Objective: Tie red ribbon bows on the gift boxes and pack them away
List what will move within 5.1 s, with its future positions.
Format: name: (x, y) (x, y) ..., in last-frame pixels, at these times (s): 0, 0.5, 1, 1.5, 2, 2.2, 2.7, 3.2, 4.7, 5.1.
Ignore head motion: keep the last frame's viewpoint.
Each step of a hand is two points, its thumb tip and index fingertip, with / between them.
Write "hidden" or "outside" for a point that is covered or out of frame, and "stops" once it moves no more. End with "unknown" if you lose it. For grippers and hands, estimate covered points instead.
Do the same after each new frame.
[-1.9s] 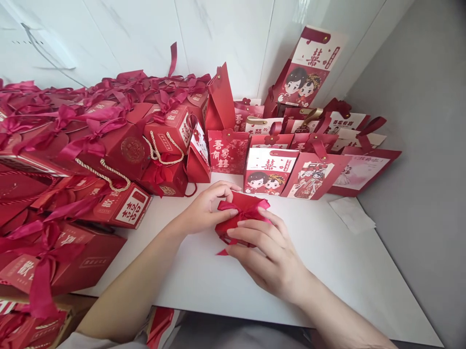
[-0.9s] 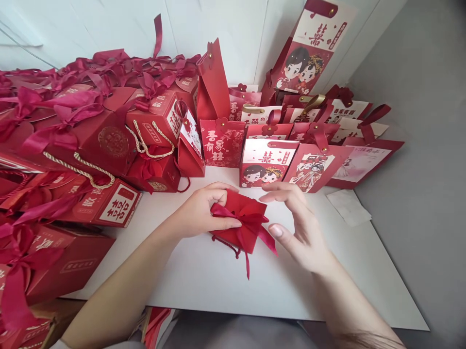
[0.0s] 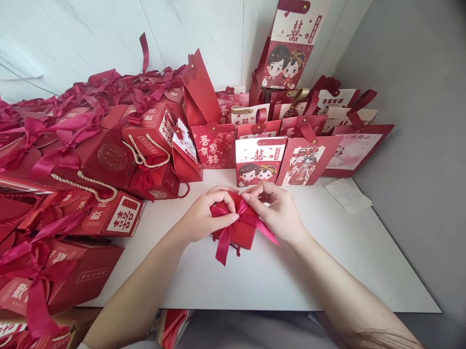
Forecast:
red gift box with ribbon bow and red cord handle: (235, 221) (234, 223) (235, 224) (234, 217) (234, 217) (233, 217) (235, 209) stops
left hand: (239, 215)/(233, 216) (210, 193)/(211, 190) (222, 205)/(217, 210) (220, 194)/(215, 195) (224, 207)/(222, 206) (222, 204)/(218, 207) (214, 201)/(221, 206) (217, 205)/(224, 205) (224, 193)/(217, 191) (222, 200)/(218, 187)
right hand: (243, 195)/(251, 203) (271, 181)/(270, 184) (249, 215)/(250, 215) (253, 207)/(249, 208) (238, 257)/(241, 182) (236, 252)/(242, 182) (238, 235)/(242, 183) (240, 241)/(245, 180) (253, 205)/(261, 216) (254, 205)/(262, 217)

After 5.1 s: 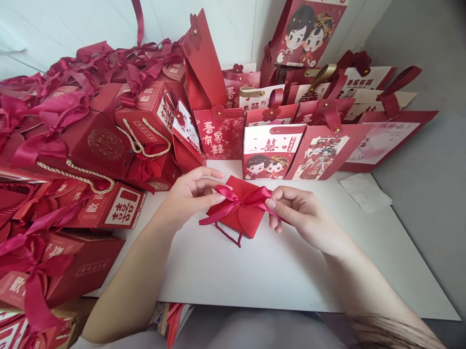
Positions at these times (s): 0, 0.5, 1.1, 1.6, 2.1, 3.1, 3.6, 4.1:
red gift box with ribbon bow and red cord handle: (239, 207) (238, 207) (234, 208) (233, 211) (234, 213) (239, 223) (240, 222) (235, 222)
left hand: (227, 195)/(222, 180) (223, 194)/(224, 195) (214, 197)/(210, 205) (223, 193)/(211, 208) (228, 198)/(211, 211) (228, 206)/(227, 207) (231, 208)/(227, 208) (230, 201)/(223, 201)
right hand: (265, 203)/(272, 215) (263, 204)/(270, 214) (261, 205)/(269, 217) (253, 210)/(256, 221) (250, 211)/(244, 216) (256, 220)/(255, 228) (257, 221)/(260, 227) (258, 216)/(264, 222)

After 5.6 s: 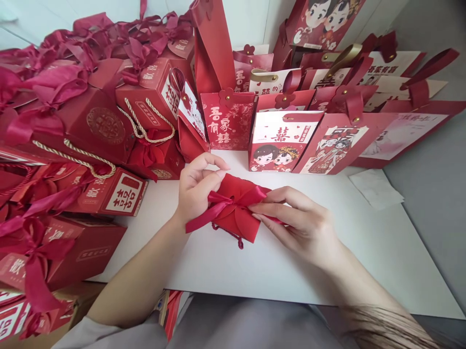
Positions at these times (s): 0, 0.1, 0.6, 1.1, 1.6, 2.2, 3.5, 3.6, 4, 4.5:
red gift box with ribbon bow and red cord handle: (237, 207) (238, 208) (242, 209) (243, 209) (246, 212) (250, 214) (250, 208) (248, 208) (246, 208) (249, 177)
left hand: (224, 173)/(227, 175) (224, 174)/(228, 177) (230, 178)/(234, 181) (234, 177)/(235, 179) (239, 178)/(241, 181) (253, 208)/(248, 206) (241, 191)/(238, 182) (238, 189)/(238, 178) (218, 242)/(244, 173) (240, 212)/(228, 144)
right hand: (262, 215)/(253, 211) (264, 217)/(252, 213) (255, 207)/(254, 192) (248, 206)/(246, 206) (252, 210)/(239, 202) (283, 224)/(276, 210) (270, 187)/(282, 197) (274, 183)/(282, 190) (279, 176)/(274, 182) (275, 225)/(279, 152)

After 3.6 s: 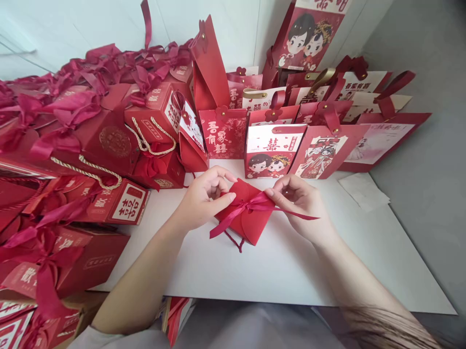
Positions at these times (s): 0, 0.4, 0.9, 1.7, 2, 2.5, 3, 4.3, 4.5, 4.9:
red gift box with ribbon bow and red cord handle: (246, 212) (244, 213) (245, 184) (245, 171) (244, 172) (245, 172) (245, 170) (244, 168) (231, 173) (250, 182)
left hand: (236, 195)/(235, 185) (219, 246)/(242, 181) (238, 217)/(226, 156) (211, 173)/(225, 165) (213, 174)/(226, 166) (212, 175)/(227, 164) (218, 172)/(234, 171) (219, 193)/(230, 170) (205, 192)/(219, 170) (226, 177)/(232, 177)
right hand: (268, 189)/(276, 195) (273, 183)/(270, 188) (270, 227)/(271, 161) (272, 199)/(255, 166) (272, 199)/(257, 165) (274, 200)/(262, 162) (271, 201)/(269, 158) (265, 208)/(268, 164) (273, 211)/(269, 174) (286, 216)/(274, 160)

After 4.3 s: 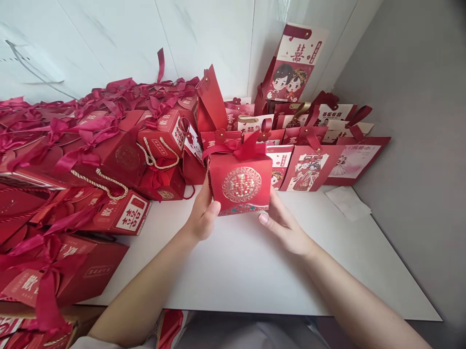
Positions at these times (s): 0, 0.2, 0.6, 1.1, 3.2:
red gift box with ribbon bow and red cord handle: (240, 180) (228, 184) (245, 192) (247, 206) (234, 191)
left hand: (217, 201)/(228, 182) (206, 200)/(218, 182) (224, 187)/(229, 188) (228, 192)/(235, 195) (222, 202)/(214, 174)
right hand: (258, 216)/(260, 177) (265, 218)/(261, 185) (274, 220)/(265, 173) (269, 192)/(253, 180) (277, 186)/(246, 186)

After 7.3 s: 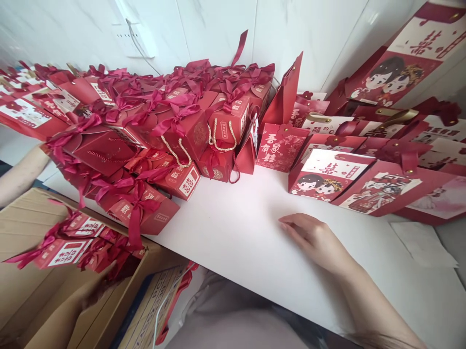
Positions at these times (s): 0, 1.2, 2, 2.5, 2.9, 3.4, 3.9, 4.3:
red gift box with ribbon bow and gold characters on top: (142, 208) (142, 208) (142, 208) (142, 208) (166, 212) (200, 217) (294, 225) (291, 219)
right hand: (286, 225)/(280, 224) (287, 231)/(282, 227) (286, 231)/(282, 228) (287, 229)/(280, 227) (286, 231)/(280, 229) (285, 232)/(279, 229) (318, 232)/(317, 203) (303, 240)/(299, 219)

